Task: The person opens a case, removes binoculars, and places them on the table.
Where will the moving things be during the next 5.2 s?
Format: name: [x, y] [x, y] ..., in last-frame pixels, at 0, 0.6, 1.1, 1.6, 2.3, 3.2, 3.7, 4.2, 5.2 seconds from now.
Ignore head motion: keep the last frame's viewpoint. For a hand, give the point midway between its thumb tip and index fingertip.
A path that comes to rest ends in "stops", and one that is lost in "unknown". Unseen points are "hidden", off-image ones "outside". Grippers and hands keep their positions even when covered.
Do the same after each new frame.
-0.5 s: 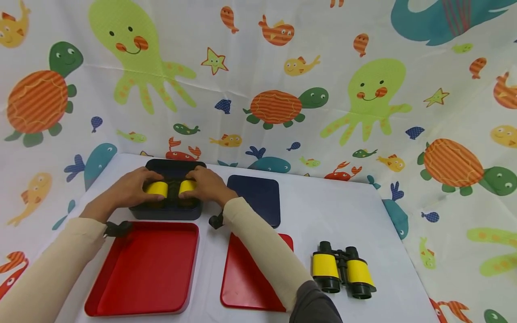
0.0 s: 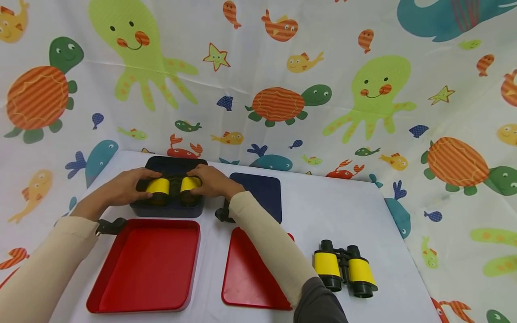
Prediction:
yellow and black binoculars: [174, 188] [173, 187] [172, 181] [178, 175] [213, 184] [263, 197] [284, 202] [298, 204] [318, 206]
left hand: [150, 186] [149, 187] [145, 182] [152, 176] [188, 186] [242, 197] [264, 200] [280, 201] [301, 203]
right hand: [183, 183] [184, 183] [181, 179] [191, 174] [225, 185] [276, 198] [296, 204] [311, 206] [330, 210]

